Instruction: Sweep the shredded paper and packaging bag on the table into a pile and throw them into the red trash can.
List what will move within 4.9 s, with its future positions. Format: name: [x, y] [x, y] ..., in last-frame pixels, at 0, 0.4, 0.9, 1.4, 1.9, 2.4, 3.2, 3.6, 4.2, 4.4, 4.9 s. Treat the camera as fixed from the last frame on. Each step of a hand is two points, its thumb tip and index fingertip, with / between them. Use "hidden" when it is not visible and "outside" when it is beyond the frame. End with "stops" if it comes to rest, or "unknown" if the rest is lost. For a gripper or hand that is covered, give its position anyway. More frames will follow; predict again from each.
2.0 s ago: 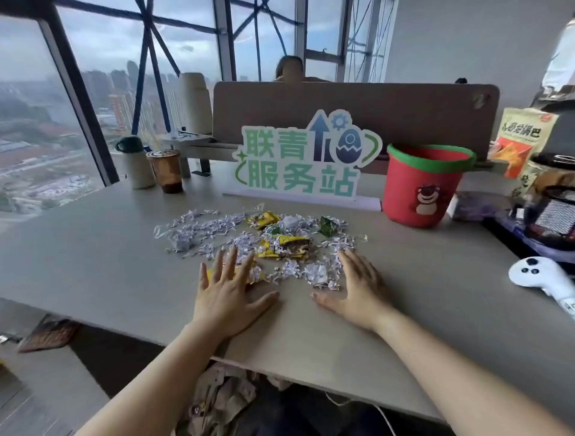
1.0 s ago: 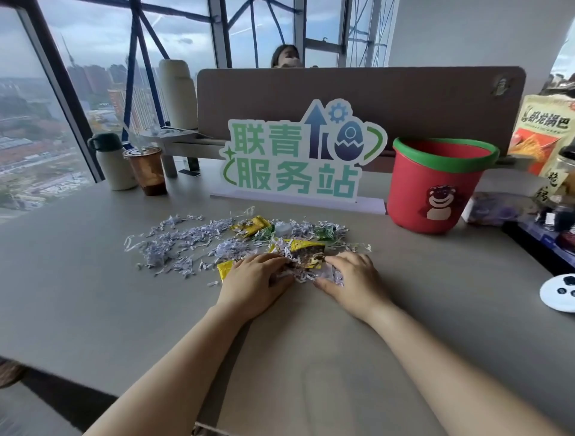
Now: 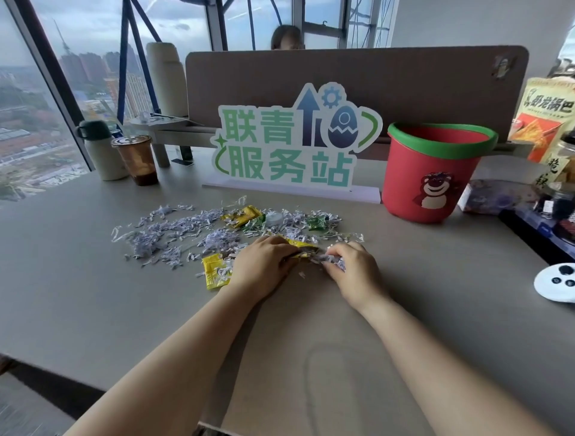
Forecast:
yellow snack wrapper: [301, 246] [314, 232] [354, 191] [400, 130] [471, 69] [459, 105] hidden hidden hidden hidden hidden
yellow snack packet: [216, 271] [216, 271] [216, 271] [216, 271] [216, 271] [216, 271] [216, 271] [216, 271] [282, 254] stops
shredded white paper: [319, 258] [334, 250] [390, 218] [427, 162] [457, 115] [436, 134] [220, 229] stops
left hand: [299, 254]/[300, 246] [304, 230]/[303, 227] [334, 195]/[330, 195] [371, 144]/[360, 150] [440, 87]/[426, 96] [432, 123]/[441, 118] [398, 141]/[397, 123] [293, 261]/[277, 221] [271, 273]/[254, 239] [273, 269]/[260, 240] [256, 261]/[253, 257]
right hand: [326, 262]/[327, 255] [339, 253]/[340, 247] [378, 216]/[384, 216] [420, 158]/[426, 159] [454, 110]/[462, 114] [437, 134]/[442, 135] [437, 131]/[438, 120] [330, 265]/[339, 231] [288, 268]/[289, 232] [298, 259]/[286, 240] [311, 254]/[298, 247]

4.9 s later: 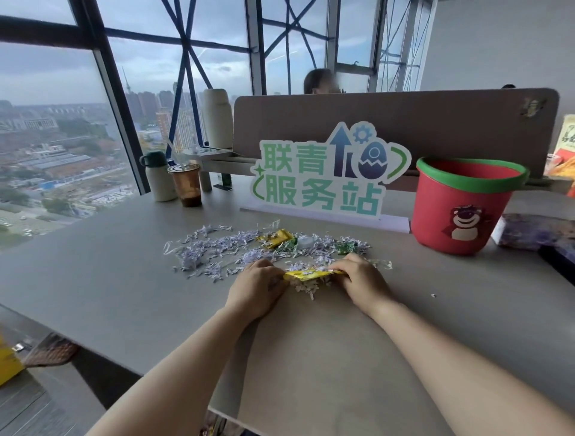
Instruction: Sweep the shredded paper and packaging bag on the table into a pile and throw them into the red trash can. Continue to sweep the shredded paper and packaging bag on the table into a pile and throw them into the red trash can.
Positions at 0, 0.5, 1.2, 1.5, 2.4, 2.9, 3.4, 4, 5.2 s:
yellow snack packet: [308, 274] [330, 236] [420, 164] [474, 134] [464, 166] hidden hidden hidden hidden
shredded white paper: [256, 250] [256, 250] [256, 250] [256, 250] [256, 250] [256, 250] [256, 250] [256, 250] [313, 251]
left hand: [289, 280]/[286, 276] [294, 263]/[291, 261] [393, 189]/[387, 190] [448, 158]/[443, 162] [468, 160]/[471, 161] [469, 147]/[472, 148] [377, 215]/[378, 210] [294, 305]/[269, 255] [315, 262]/[305, 240]
right hand: [341, 277]/[328, 270] [353, 252]/[362, 261] [436, 179]/[469, 196] [486, 149]/[515, 167] [471, 164]/[474, 163] [485, 161]/[486, 153] [419, 243]/[424, 229] [338, 306]/[358, 253] [327, 259]/[329, 245]

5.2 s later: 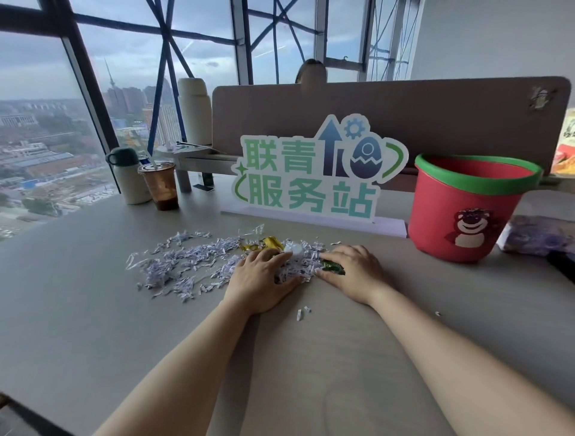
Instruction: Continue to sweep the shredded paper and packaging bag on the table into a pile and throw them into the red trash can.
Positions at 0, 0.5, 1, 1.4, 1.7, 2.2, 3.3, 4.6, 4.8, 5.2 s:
crumpled yellow wrapper: [268, 244] [269, 246] hidden hidden hidden hidden hidden [266, 266] [266, 266] [270, 259]
small green wrapper: [332, 266] [329, 268] [333, 271] [364, 236] [426, 189] [508, 140] hidden hidden hidden hidden
shredded white paper: [301, 261] [301, 261] [305, 261] [317, 233] [367, 191] [476, 137] hidden [236, 273] [236, 273] [295, 265]
left hand: [302, 275]/[292, 249] [296, 273]/[288, 243] [288, 272]/[289, 248] [320, 239]/[318, 212] [368, 195]/[368, 169] [469, 144]/[470, 118] [455, 165]/[461, 136] [277, 324]/[249, 274] [275, 309]/[247, 263] [284, 283]/[262, 246]
right hand: [317, 270]/[318, 253] [322, 274]/[320, 262] [324, 276]/[324, 266] [351, 241]/[352, 231] [415, 193]/[416, 194] [498, 140]/[513, 155] [480, 166]/[483, 149] [346, 328]/[377, 277] [317, 310]/[345, 262] [292, 283]/[315, 238]

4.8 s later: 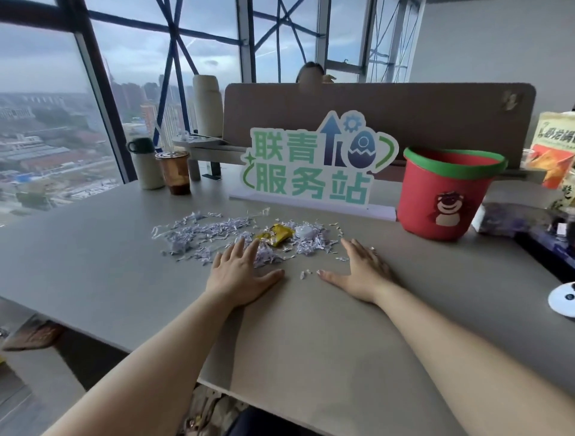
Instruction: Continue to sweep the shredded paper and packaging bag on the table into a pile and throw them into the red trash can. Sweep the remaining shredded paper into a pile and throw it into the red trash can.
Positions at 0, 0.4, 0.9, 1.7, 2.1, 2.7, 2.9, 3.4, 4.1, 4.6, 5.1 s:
crumpled yellow wrapper: [276, 236] [278, 232] [282, 233] [286, 237] [304, 210] [389, 155] [424, 139] [455, 134] hidden hidden hidden
shredded white paper: [252, 239] [300, 238] [299, 236] [309, 245] [341, 228] [438, 167] [464, 149] [460, 153] [226, 234] stops
left hand: [282, 270]/[258, 235] [290, 251]/[270, 222] [288, 242]/[279, 227] [281, 244]/[278, 241] [301, 215]/[292, 215] [389, 158]/[379, 159] [419, 145]/[403, 151] [449, 141]/[439, 142] [440, 147]/[436, 136] [335, 223]/[332, 210] [260, 268]/[241, 242]
right hand: [318, 272]/[342, 236] [296, 252]/[317, 217] [295, 241]/[301, 224] [309, 250]/[313, 236] [330, 230]/[339, 215] [420, 169]/[430, 164] [449, 147]/[463, 145] [454, 147]/[463, 149] [464, 141]/[463, 139] [374, 228]/[379, 221] [297, 271]/[314, 234]

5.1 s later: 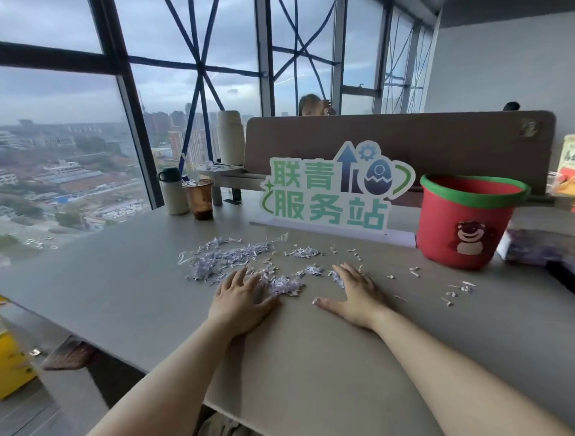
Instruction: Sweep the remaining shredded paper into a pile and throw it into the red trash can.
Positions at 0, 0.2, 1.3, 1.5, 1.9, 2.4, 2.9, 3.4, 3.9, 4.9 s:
shredded white paper: [252, 265] [262, 266] [286, 259] [286, 260] [303, 266] [363, 236] [442, 198] [478, 152] [476, 172] [230, 262]
left hand: [279, 295]/[261, 268] [283, 284]/[261, 258] [276, 255]/[271, 250] [277, 259]/[274, 256] [288, 268]/[286, 263] [353, 241]/[349, 236] [435, 200]/[424, 202] [477, 155]/[466, 157] [473, 172]/[473, 167] [289, 265]/[287, 249]
right hand: [316, 299]/[332, 262] [300, 289]/[317, 251] [296, 256]/[296, 252] [299, 259]/[299, 256] [321, 263]/[320, 264] [381, 236]/[380, 236] [454, 197]/[456, 202] [486, 150]/[487, 154] [484, 170]/[478, 171] [336, 270]/[340, 257]

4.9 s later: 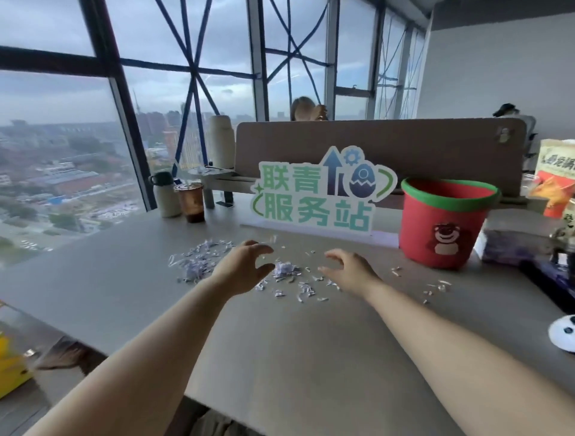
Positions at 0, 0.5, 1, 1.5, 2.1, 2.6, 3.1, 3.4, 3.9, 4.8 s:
shredded white paper: [220, 263] [220, 263] [225, 248] [232, 247] [239, 255] [264, 257] [349, 219] [410, 189] [457, 175] hidden
left hand: [274, 265]/[273, 250] [228, 282]/[202, 251] [233, 257]/[214, 234] [233, 248]/[228, 240] [235, 257]/[236, 257] [254, 256]/[256, 255] [331, 220]/[332, 218] [392, 189]/[394, 189] [453, 170]/[455, 170] [425, 172]/[427, 172]
right hand: [319, 270]/[324, 258] [256, 287]/[274, 247] [239, 261]/[253, 228] [239, 251]/[242, 240] [247, 257]/[248, 255] [279, 258]/[281, 262] [361, 218]/[363, 223] [419, 189]/[421, 196] [453, 179]/[454, 183] [496, 170]/[491, 173]

